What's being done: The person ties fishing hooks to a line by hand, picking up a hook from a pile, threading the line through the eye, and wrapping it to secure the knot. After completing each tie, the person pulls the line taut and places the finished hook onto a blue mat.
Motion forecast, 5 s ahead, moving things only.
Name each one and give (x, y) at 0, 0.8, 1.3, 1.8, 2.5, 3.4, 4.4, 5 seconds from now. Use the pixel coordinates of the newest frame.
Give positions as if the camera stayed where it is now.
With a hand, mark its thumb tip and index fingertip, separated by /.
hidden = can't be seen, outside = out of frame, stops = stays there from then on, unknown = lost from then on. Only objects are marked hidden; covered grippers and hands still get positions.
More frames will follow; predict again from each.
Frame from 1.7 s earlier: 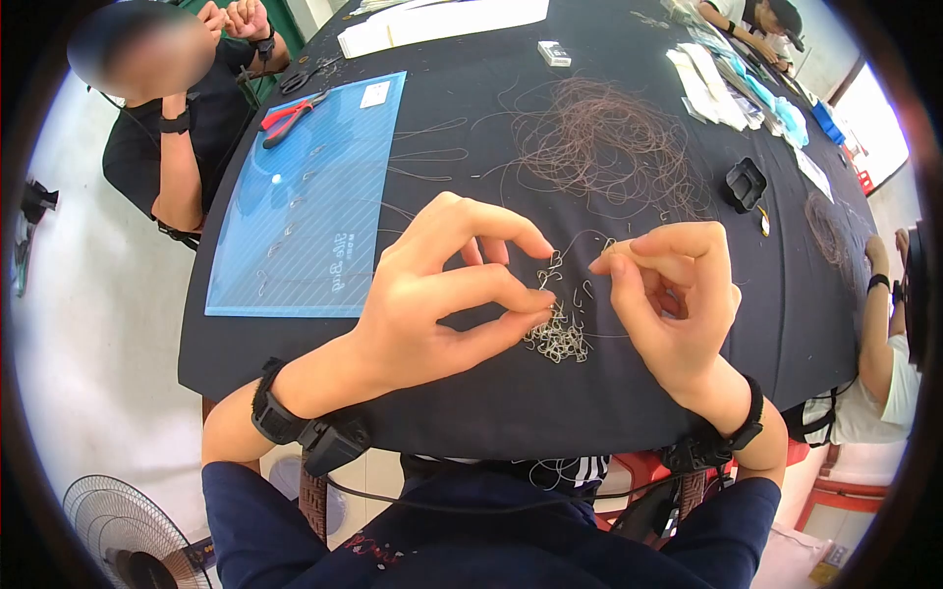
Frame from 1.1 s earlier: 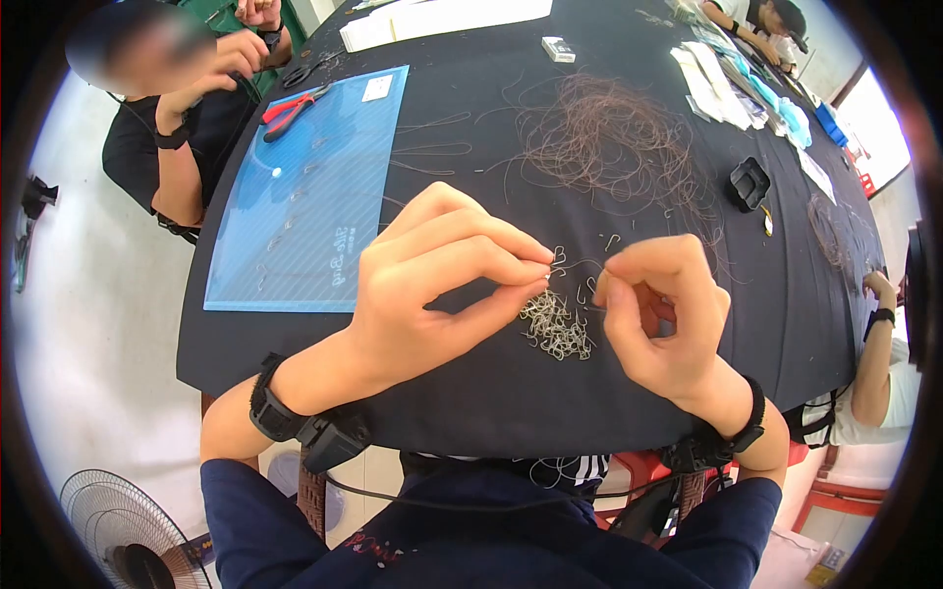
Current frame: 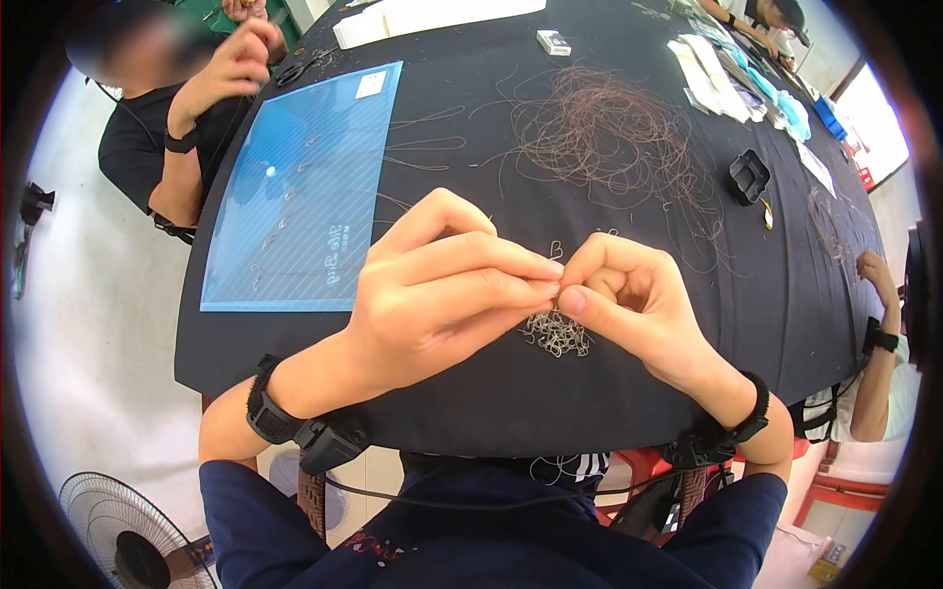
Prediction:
small silver fishing hook: (556, 300) (562, 299) (564, 306) (569, 307) (566, 307) (560, 307) (563, 304) (549, 274)
strand of thin brown fishing line: (560, 294) (566, 295) (567, 298) (573, 300) (569, 300) (565, 303) (572, 299) (537, 323)
left hand: (531, 306)/(546, 285) (538, 299)/(552, 281) (536, 305)/(554, 291) (542, 307)/(558, 298) (540, 305)/(547, 298) (539, 309)/(539, 304) (534, 313)/(541, 306) (520, 279)/(524, 273)
right hand: (562, 295)/(561, 299) (561, 295)/(558, 298) (569, 299)/(573, 303) (576, 302)/(577, 304) (575, 300)/(580, 305) (572, 305)/(577, 309) (583, 294)/(588, 301) (549, 341)/(554, 329)

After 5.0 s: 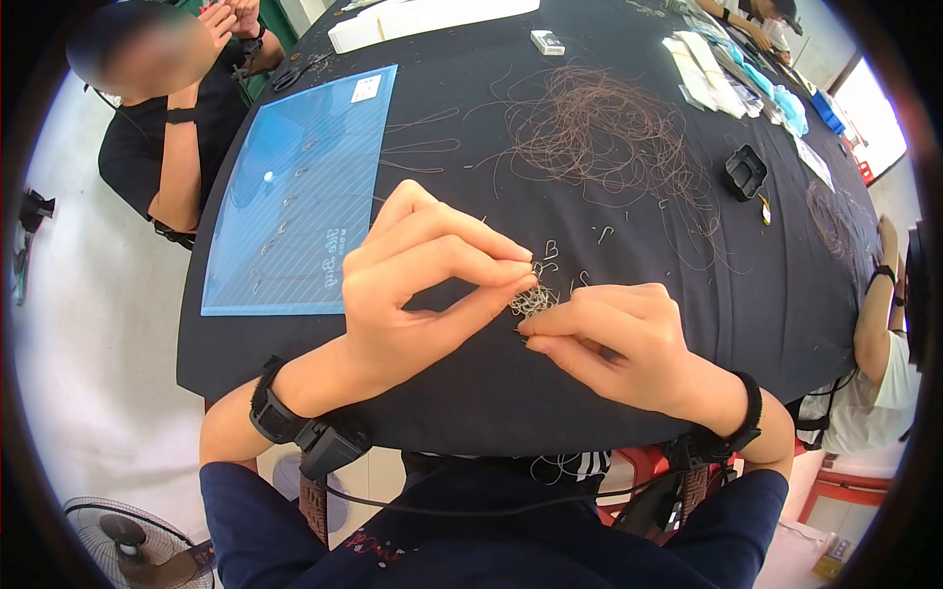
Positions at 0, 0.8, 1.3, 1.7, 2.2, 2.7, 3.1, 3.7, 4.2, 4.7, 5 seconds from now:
small silver fishing hook: (536, 275) (559, 330) (546, 300) (545, 294) (559, 332) (558, 346) (540, 298) (549, 313) (558, 333) (541, 285) (547, 305)
strand of thin brown fishing line: (526, 324) (567, 296) (528, 328) (542, 344) (563, 324) (550, 313) (527, 339) (552, 328) (557, 321) (539, 338) (544, 342)
left hand: (508, 281)/(511, 276) (533, 341)/(541, 330) (522, 311)/(522, 301) (518, 307)/(522, 295) (534, 343)/(542, 329) (531, 367)/(536, 339) (518, 310)/(516, 297) (523, 323)/(526, 312) (538, 346)/(537, 329) (518, 295)/(517, 288) (526, 313)/(526, 305)
right hand: (539, 342)/(543, 330) (581, 282)/(582, 288) (537, 339)/(546, 337) (550, 356)/(553, 359) (574, 318)/(573, 330) (552, 317)/(559, 319) (539, 347)/(545, 346) (562, 329)/(564, 340) (543, 336)/(552, 338) (548, 345)/(549, 349) (551, 346)/(551, 354)

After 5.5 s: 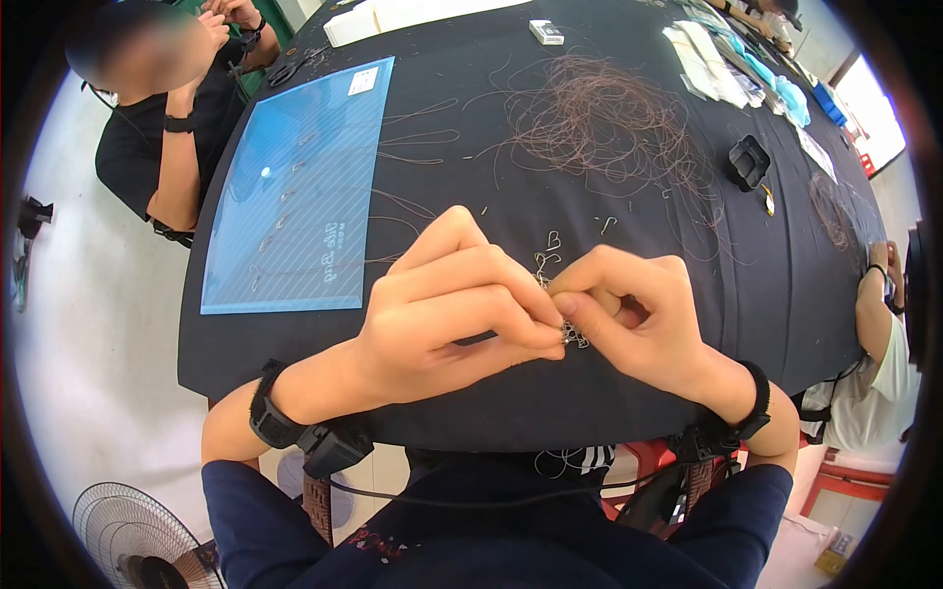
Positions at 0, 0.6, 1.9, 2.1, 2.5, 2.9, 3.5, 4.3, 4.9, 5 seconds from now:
small silver fishing hook: (566, 337) (547, 282) (548, 286) (551, 291) (554, 305) (569, 339) (548, 284) (561, 324) (546, 272) (547, 274)
strand of thin brown fishing line: (556, 300) (544, 326) (536, 343) (546, 334) (567, 294) (561, 310) (544, 330) (568, 292) (551, 320) (553, 324)
left hand: (544, 352)/(540, 337) (524, 289)/(519, 279) (525, 292)/(520, 284) (525, 304)/(527, 291) (534, 317)/(533, 303) (550, 349)/(547, 334) (521, 295)/(522, 282) (540, 336)/(540, 320) (526, 280)/(521, 269) (525, 283)/(521, 272)
right hand: (559, 303)/(565, 305) (554, 335)/(555, 338) (546, 353)/(545, 353) (549, 336)/(549, 343) (574, 284)/(574, 302) (551, 321)/(550, 325) (551, 341)/(551, 362) (575, 279)/(570, 302) (551, 325)/(551, 351) (555, 330)/(554, 357)

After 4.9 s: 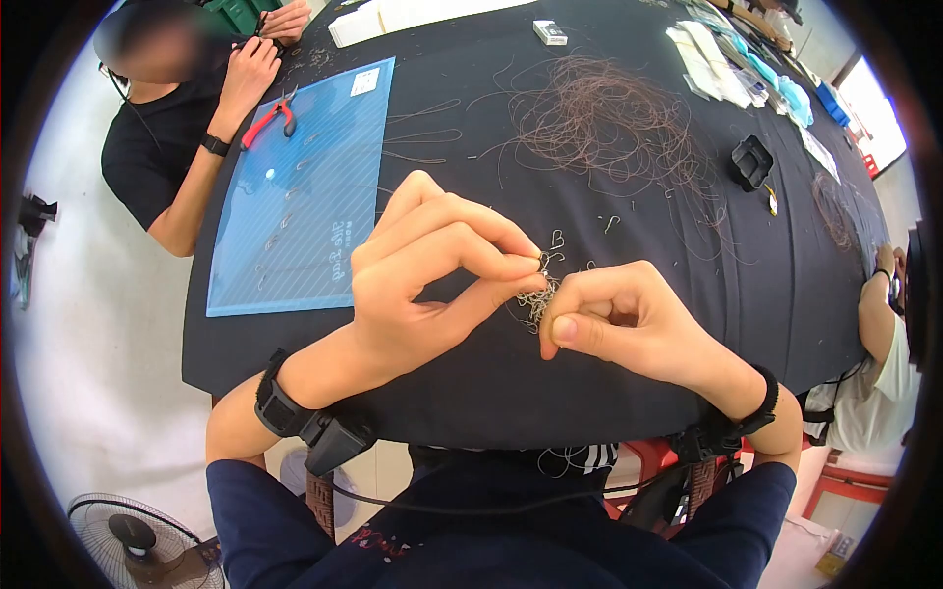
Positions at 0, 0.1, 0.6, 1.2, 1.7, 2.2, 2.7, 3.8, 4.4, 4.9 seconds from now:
small silver fishing hook: (545, 272) (546, 274) (556, 289) (569, 316) (552, 282) (555, 288) (572, 324) (556, 286) (569, 321) (439, 146)
strand of thin brown fishing line: (550, 320) (552, 324) (558, 330) (563, 293) (551, 327) (555, 329) (562, 292) (557, 325) (557, 289) (497, 228)
left hand: (525, 280)/(520, 269) (525, 283)/(520, 272) (531, 301)/(531, 293) (551, 321)/(543, 312) (534, 293)/(528, 275) (527, 305)/(532, 287) (554, 332)/(550, 320) (526, 308)/(528, 292) (548, 330)/(546, 316) (415, 138)/(446, 146)
right hand: (550, 325)/(550, 351) (553, 330)/(553, 356) (560, 335)/(568, 359) (552, 309)/(547, 325) (559, 337)/(559, 362) (559, 335)/(563, 356) (563, 293)/(560, 306) (565, 332)/(573, 356) (546, 299)/(544, 320) (544, 291)/(546, 307)

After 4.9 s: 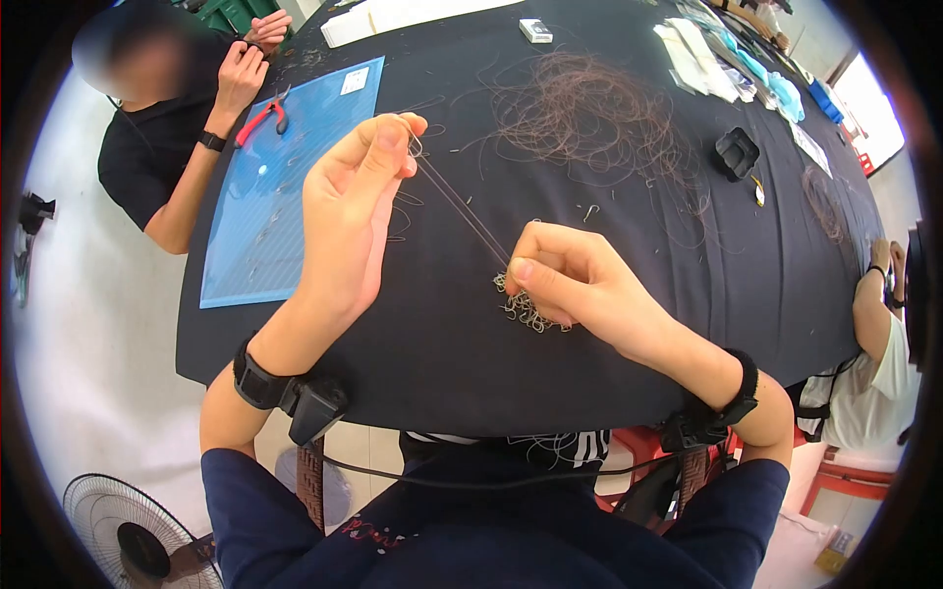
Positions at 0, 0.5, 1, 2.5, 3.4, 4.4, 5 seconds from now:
small silver fishing hook: (410, 135) (429, 160) (545, 312) (461, 160) (411, 133) (425, 136) (504, 319)
strand of thin brown fishing line: (466, 212) (478, 204) (570, 247) (528, 162) (559, 102) (591, 124) (477, 334)
left hand: (387, 128)/(417, 136) (396, 142)/(419, 160) (525, 325)/(520, 313) (454, 161)/(461, 164) (401, 131)/(410, 130) (414, 140)/(418, 134) (502, 329)/(491, 300)
right hand: (515, 273)/(519, 291) (538, 253)/(520, 249) (591, 179)/(592, 140) (607, 169)/(608, 163) (725, 93)/(720, 91) (760, 107)/(755, 101) (563, 314)/(562, 298)

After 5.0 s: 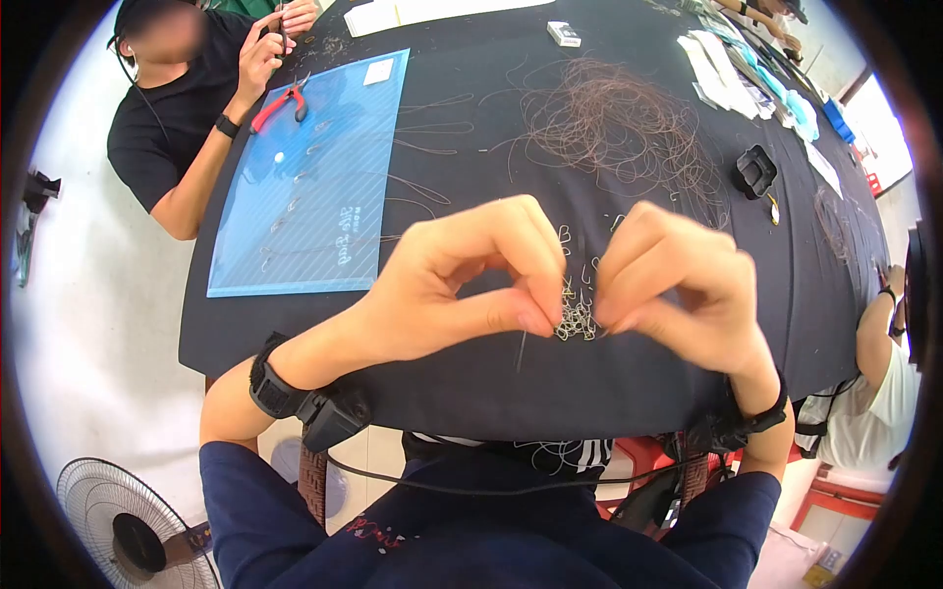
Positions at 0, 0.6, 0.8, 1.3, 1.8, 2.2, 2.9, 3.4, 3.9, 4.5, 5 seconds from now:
small silver fishing hook: (557, 328) (563, 368) (563, 373) (562, 372) (568, 344) (462, 137) (397, 95) (328, 91) (344, 104) (335, 108) (327, 106)
strand of thin brown fishing line: (525, 342) (528, 372) (530, 372) (541, 372) (549, 360) (523, 186) (494, 117) (404, 79) (406, 90) stops
left hand: (554, 338)/(544, 309) (555, 379)/(569, 297) (557, 380)/(566, 305) (557, 371)/(560, 312) (555, 349)/(550, 320) (453, 141)/(430, 144) (389, 97)/(385, 105) (327, 92)/(316, 96) (337, 102)/(324, 100) (332, 111)/(325, 109) (320, 110)/(323, 105)
right hand: (606, 325)/(610, 309) (583, 357)/(581, 343) (573, 361)/(573, 346) (560, 360)/(570, 343) (575, 313)/(592, 268) (600, 224)/(573, 230) (634, 185)/(621, 153) (504, 95)/(478, 65) (469, 86)/(463, 77) (522, 40)/(508, 40) (705, 116)/(668, 116)

